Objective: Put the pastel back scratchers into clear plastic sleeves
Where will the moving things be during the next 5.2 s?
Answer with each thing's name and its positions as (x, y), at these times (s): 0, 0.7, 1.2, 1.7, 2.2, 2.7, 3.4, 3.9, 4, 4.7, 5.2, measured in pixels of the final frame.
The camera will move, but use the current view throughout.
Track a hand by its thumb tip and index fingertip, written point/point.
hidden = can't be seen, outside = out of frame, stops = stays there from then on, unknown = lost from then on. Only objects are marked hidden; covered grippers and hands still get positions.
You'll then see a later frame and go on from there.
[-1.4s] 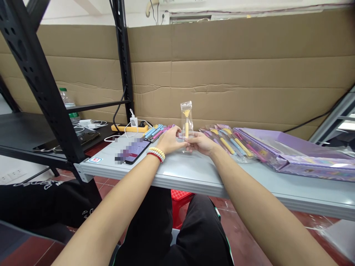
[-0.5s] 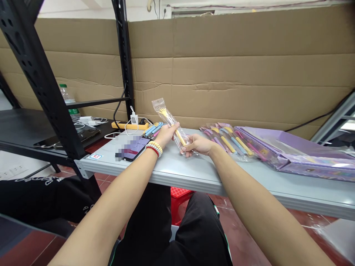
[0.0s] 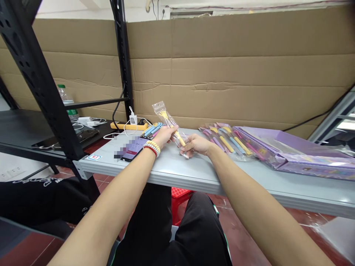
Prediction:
yellow back scratcher in a clear sleeve: (171, 128) (171, 129) (167, 125) (163, 122) (172, 117) (177, 112) (180, 113) (183, 115) (185, 115) stops
left hand: (178, 126)/(175, 134) (179, 128)/(174, 134) (178, 125)/(174, 128) (174, 126)/(171, 126) (184, 130)/(179, 128) (186, 137)/(184, 125) (183, 139)/(186, 131) (180, 141)/(186, 134) (180, 141)/(187, 135) (182, 141)/(182, 136) (179, 140)/(180, 138)
right hand: (181, 152)/(180, 148) (176, 151)/(183, 148) (179, 139)/(177, 134) (179, 144)/(181, 141) (178, 139)/(183, 139) (179, 137)/(186, 137) (180, 140)/(184, 141) (179, 142)/(185, 142) (178, 143)/(184, 144) (178, 139)/(186, 145) (177, 142)/(183, 145)

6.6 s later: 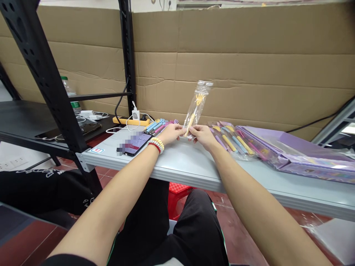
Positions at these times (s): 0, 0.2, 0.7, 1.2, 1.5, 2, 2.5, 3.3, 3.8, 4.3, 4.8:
yellow back scratcher in a clear sleeve: (196, 111) (187, 115) (181, 133) (175, 117) (174, 118) (176, 126) (178, 127) (176, 126) (171, 117) (169, 117) (172, 113)
small purple label card: hidden hidden hidden hidden (188, 134) (188, 134) (188, 134) (193, 121) (187, 126) (181, 131) (180, 132)
left hand: (190, 131)/(184, 133) (188, 134)/(182, 136) (185, 142)/(181, 142) (176, 129)/(174, 129) (175, 129)/(173, 127) (176, 131)/(182, 124) (177, 132)/(184, 127) (176, 128)/(181, 127) (178, 126)/(179, 122) (175, 125)/(175, 118) (179, 128)/(167, 114)
right hand: (184, 127)/(187, 133) (182, 134)/(186, 136) (181, 141)/(185, 139) (190, 133)/(190, 133) (192, 136)/(193, 131) (183, 135)/(189, 131) (185, 136)/(188, 133) (194, 122)/(195, 118) (187, 128)/(187, 125) (179, 137)/(184, 131) (176, 135)/(181, 131)

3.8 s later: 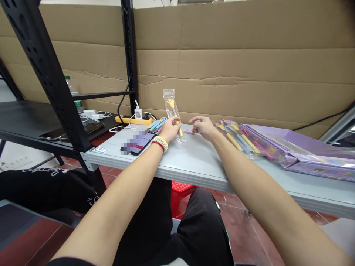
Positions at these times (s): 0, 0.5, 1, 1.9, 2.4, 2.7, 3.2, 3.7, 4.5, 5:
yellow back scratcher in a clear sleeve: (174, 115) (172, 115) (175, 112) (161, 106) (177, 109) (180, 109) (183, 106) (188, 109) (190, 114) (192, 116)
small purple label card: (191, 124) (184, 129) (184, 130) hidden hidden hidden (190, 126) (196, 122) (193, 122) (198, 120)
left hand: (181, 125)/(182, 121) (179, 123)/(178, 116) (182, 126)/(170, 112) (173, 118)/(166, 112) (185, 124)/(181, 120) (186, 118)/(184, 120) (187, 132)/(187, 119) (183, 131)/(185, 122) (179, 132)/(183, 127) (179, 134)/(182, 130)
right hand: (191, 127)/(190, 124) (182, 136)/(187, 129) (180, 134)/(184, 130) (180, 135)/(177, 133) (179, 129)/(180, 130) (180, 129)/(182, 130) (183, 130)/(185, 125) (194, 124)/(195, 120) (191, 127)/(191, 123) (196, 122)/(196, 121)

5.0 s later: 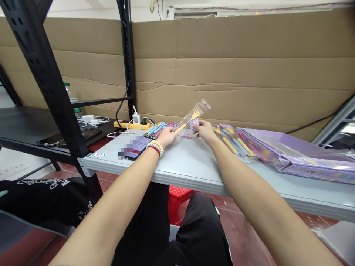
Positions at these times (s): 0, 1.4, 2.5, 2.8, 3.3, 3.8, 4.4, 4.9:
yellow back scratcher in a clear sleeve: (189, 120) (195, 129) (193, 128) (193, 128) (190, 128) stops
small purple label card: (195, 125) (220, 120) (224, 120) (220, 121) (214, 121) (211, 120) (209, 122) (207, 121)
right hand: (193, 127)/(192, 125) (221, 124)/(222, 123) (221, 123)/(222, 120) (218, 124)/(221, 122) (210, 124)/(219, 124) (211, 124)/(212, 121) (214, 125)/(215, 122) (209, 123)/(212, 120)

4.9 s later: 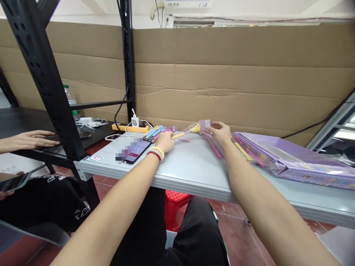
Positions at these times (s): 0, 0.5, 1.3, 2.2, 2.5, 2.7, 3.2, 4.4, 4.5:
yellow back scratcher in a clear sleeve: (187, 132) (194, 135) (184, 111) (176, 118) (178, 119) (179, 118) (228, 132) (232, 141) (228, 140)
small purple label card: (205, 125) (214, 127) (195, 88) (175, 99) (175, 98) (175, 101) (222, 115) hidden hidden
left hand: (171, 141)/(176, 139) (175, 142)/(180, 140) (179, 134)/(179, 130) (181, 136)/(175, 135) (183, 132)/(182, 136) (182, 134)/(186, 134) (174, 144)/(176, 145) stops
right hand: (206, 127)/(210, 124) (208, 128)/(210, 129) (173, 139)/(174, 133) (175, 141)/(182, 144) (175, 141)/(188, 141) (182, 136)/(190, 139) (231, 140)/(235, 146) (227, 141)/(233, 144) (226, 140)/(232, 139)

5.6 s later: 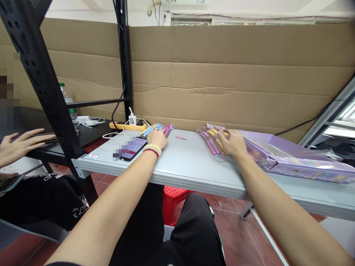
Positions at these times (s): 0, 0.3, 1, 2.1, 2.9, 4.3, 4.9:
purple back scratcher: hidden hidden (167, 131) hidden (193, 127) (183, 129) (182, 132)
right hand: (218, 133)/(220, 132) (222, 132)/(223, 137) (222, 131)/(224, 140) (222, 130)/(223, 138) (180, 133)/(183, 137) (188, 125)/(191, 127) (191, 124)/(195, 130)

